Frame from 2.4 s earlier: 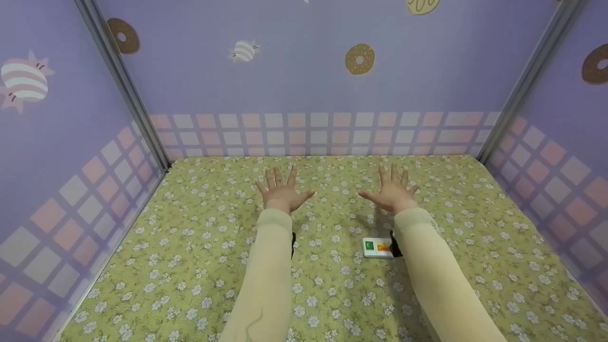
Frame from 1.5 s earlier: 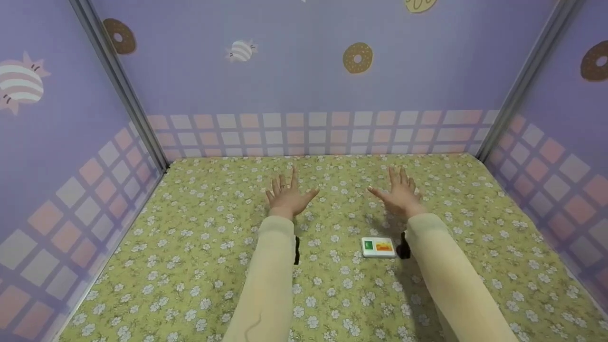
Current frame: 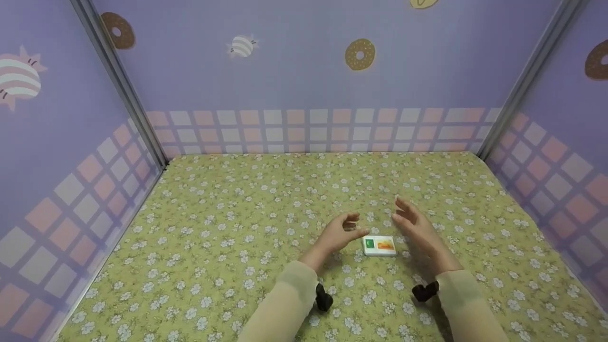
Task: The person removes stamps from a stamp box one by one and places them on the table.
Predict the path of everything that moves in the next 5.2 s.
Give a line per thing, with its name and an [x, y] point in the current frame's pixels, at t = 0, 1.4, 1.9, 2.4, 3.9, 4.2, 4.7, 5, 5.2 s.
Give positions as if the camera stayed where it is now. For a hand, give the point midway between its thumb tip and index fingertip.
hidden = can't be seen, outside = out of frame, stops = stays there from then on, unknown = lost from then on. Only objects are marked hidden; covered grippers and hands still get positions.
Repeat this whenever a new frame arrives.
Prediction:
clear plastic box lid: [379, 244] [379, 244] [379, 243] [379, 243] [379, 243] [380, 243] [384, 241] [392, 241] [400, 241]
left hand: [359, 217] [364, 242] stops
right hand: [392, 202] [383, 238] [381, 241] [381, 241] [382, 240] [383, 239] [389, 237] [396, 236] [401, 236]

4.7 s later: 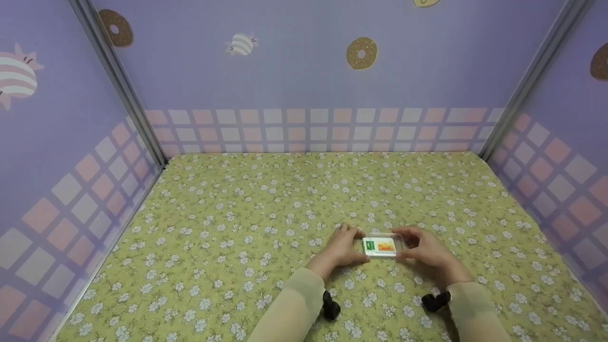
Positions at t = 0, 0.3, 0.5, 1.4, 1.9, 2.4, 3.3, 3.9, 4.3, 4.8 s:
clear plastic box lid: [385, 242] [393, 242] [401, 242] [417, 246] stops
right hand: [390, 239] [397, 238] [402, 237] [420, 241] [419, 241] [419, 241] [421, 237] [411, 225] [396, 228] [384, 233]

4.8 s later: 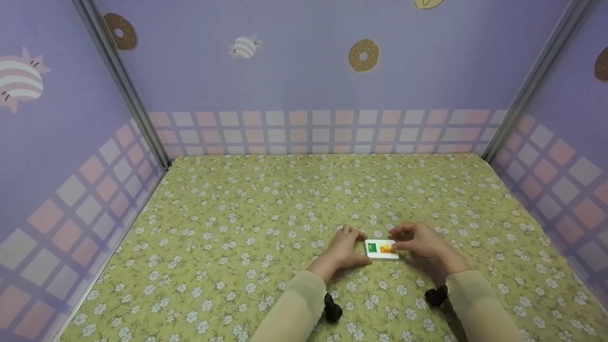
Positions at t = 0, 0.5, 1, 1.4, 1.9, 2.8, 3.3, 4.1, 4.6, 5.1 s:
orange and yellow stamp: [388, 248] [387, 248] [387, 246] [387, 244] [386, 244] [388, 244] [388, 241] [389, 232] stops
right hand: [386, 235] [383, 240] [383, 239] [384, 238] [383, 236] [384, 233] [385, 230] [386, 221] stops

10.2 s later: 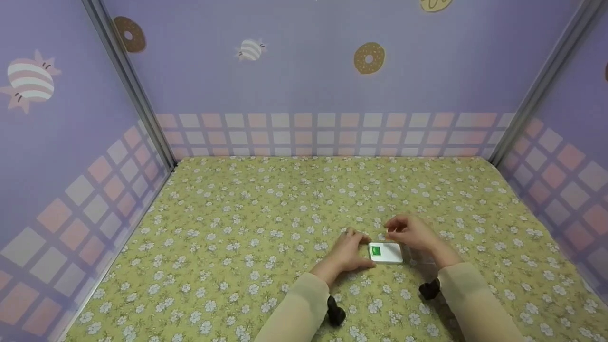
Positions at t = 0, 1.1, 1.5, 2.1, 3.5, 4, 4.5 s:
right hand: [382, 227] [372, 243] [371, 243] [372, 242] [373, 241] stops

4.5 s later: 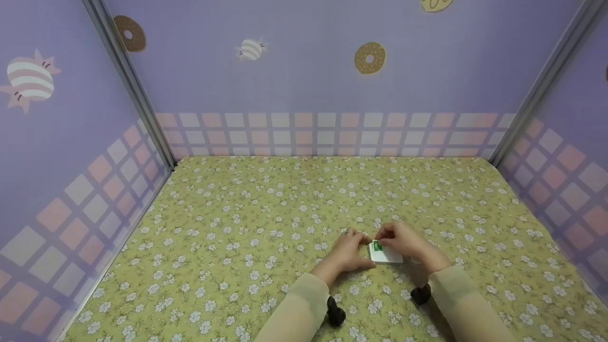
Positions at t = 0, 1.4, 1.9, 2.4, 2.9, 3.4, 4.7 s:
green stamp: [377, 245] [380, 234] stops
right hand: [375, 237] [377, 225] stops

